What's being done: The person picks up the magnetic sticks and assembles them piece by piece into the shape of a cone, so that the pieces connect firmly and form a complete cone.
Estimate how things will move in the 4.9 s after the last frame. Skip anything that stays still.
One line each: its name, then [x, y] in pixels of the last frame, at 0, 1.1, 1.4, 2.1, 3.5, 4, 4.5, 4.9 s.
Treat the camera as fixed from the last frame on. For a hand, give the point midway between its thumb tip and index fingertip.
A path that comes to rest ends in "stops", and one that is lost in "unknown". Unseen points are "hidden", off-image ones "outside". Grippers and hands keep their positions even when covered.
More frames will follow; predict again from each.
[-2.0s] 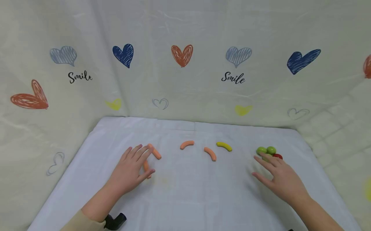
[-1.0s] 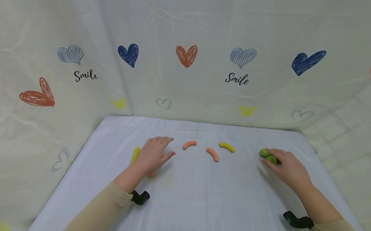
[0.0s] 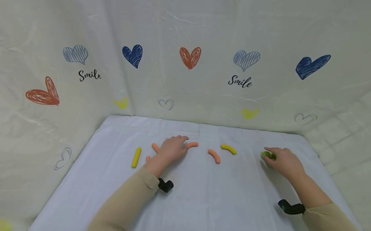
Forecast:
curved pink magnetic stick: [191, 144] [192, 145] [193, 146] [193, 150] [195, 170] stops
green magnetic ball: [265, 155] [264, 155] [265, 155] [260, 158] [212, 172] [209, 171] stops
left hand: [196, 143] [196, 146] [195, 147] [195, 151] [201, 173] stops
right hand: [270, 154] [270, 156] [270, 157] [264, 160] [216, 174] [213, 173] stops

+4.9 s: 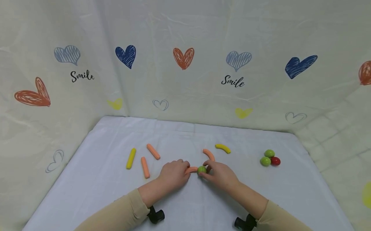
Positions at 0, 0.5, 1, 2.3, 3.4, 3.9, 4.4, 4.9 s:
curved pink magnetic stick: [210, 154] [210, 154] [210, 154] [210, 154] [209, 153] [210, 154] [214, 163] [215, 173]
right hand: [206, 173] [207, 172] [207, 172] [220, 155] [211, 152] [212, 154] [216, 163] [216, 174]

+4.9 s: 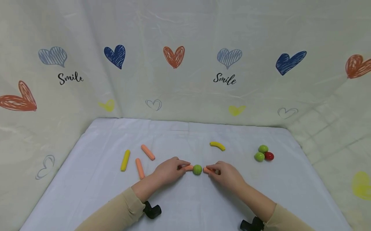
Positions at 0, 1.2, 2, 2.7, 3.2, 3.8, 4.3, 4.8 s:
curved pink magnetic stick: [187, 168] [187, 169] [186, 171] [186, 176] [184, 182] [185, 184] [185, 184] [187, 188]
green magnetic ball: [197, 169] [197, 169] [197, 169] [197, 169] [192, 169] [191, 171] [192, 172] [191, 174]
curved pink magnetic stick: [209, 171] [208, 171] [209, 172] [209, 169] [204, 165] [201, 164] stops
left hand: [193, 168] [193, 170] [197, 169] [194, 172] [193, 176] [190, 172] [203, 165] [203, 167]
right hand: [211, 172] [210, 172] [214, 175] [213, 171] [208, 166] stops

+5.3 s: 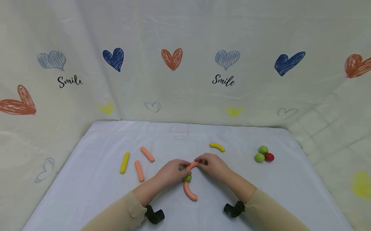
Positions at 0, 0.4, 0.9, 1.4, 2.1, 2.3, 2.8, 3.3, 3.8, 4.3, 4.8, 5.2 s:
green magnetic ball: [259, 158] [259, 158] [259, 158] [259, 158] [259, 158] [258, 157] [257, 157] [245, 157] [225, 160] [209, 164] [203, 165] [202, 165]
right hand: [200, 165] [201, 164] [215, 160] [246, 156] [263, 157] [263, 158] [262, 158] [249, 158] [229, 161] [213, 165] [209, 166] [206, 166]

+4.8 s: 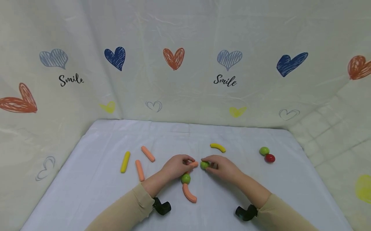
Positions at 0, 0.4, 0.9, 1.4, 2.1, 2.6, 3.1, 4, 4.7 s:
curved pink magnetic stick: [188, 194] [188, 195] [188, 194] [187, 194] [195, 198] stops
curved pink magnetic stick: [192, 166] [193, 166] [193, 165] [193, 165] [188, 169] [185, 170] stops
green magnetic ball: [204, 165] [202, 165] [202, 165] [203, 165] [197, 164] [194, 163] stops
left hand: [200, 165] [200, 165] [199, 165] [200, 165] [195, 167] [193, 168] [196, 165] stops
right hand: [209, 166] [207, 166] [207, 165] [209, 167] [204, 164] [200, 163] [211, 157] [223, 148] [223, 147]

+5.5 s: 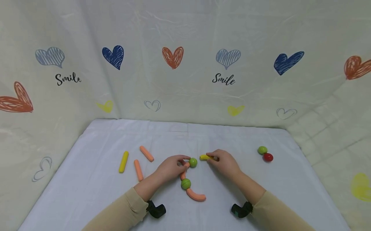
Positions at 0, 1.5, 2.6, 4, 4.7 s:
curved pink magnetic stick: [195, 196] [195, 197] [195, 197] [203, 195] [207, 195]
green magnetic ball: [185, 184] [186, 184] [186, 184] [189, 187] [193, 191]
curved pink magnetic stick: [184, 171] [184, 171] [184, 172] [182, 177] [183, 182]
green magnetic ball: [193, 162] [193, 163] [193, 163] [188, 164] [185, 167]
curved yellow magnetic stick: [207, 157] [204, 161] [205, 161] [198, 158] [194, 160]
right hand: [213, 159] [209, 162] [215, 166] [207, 161] [202, 160]

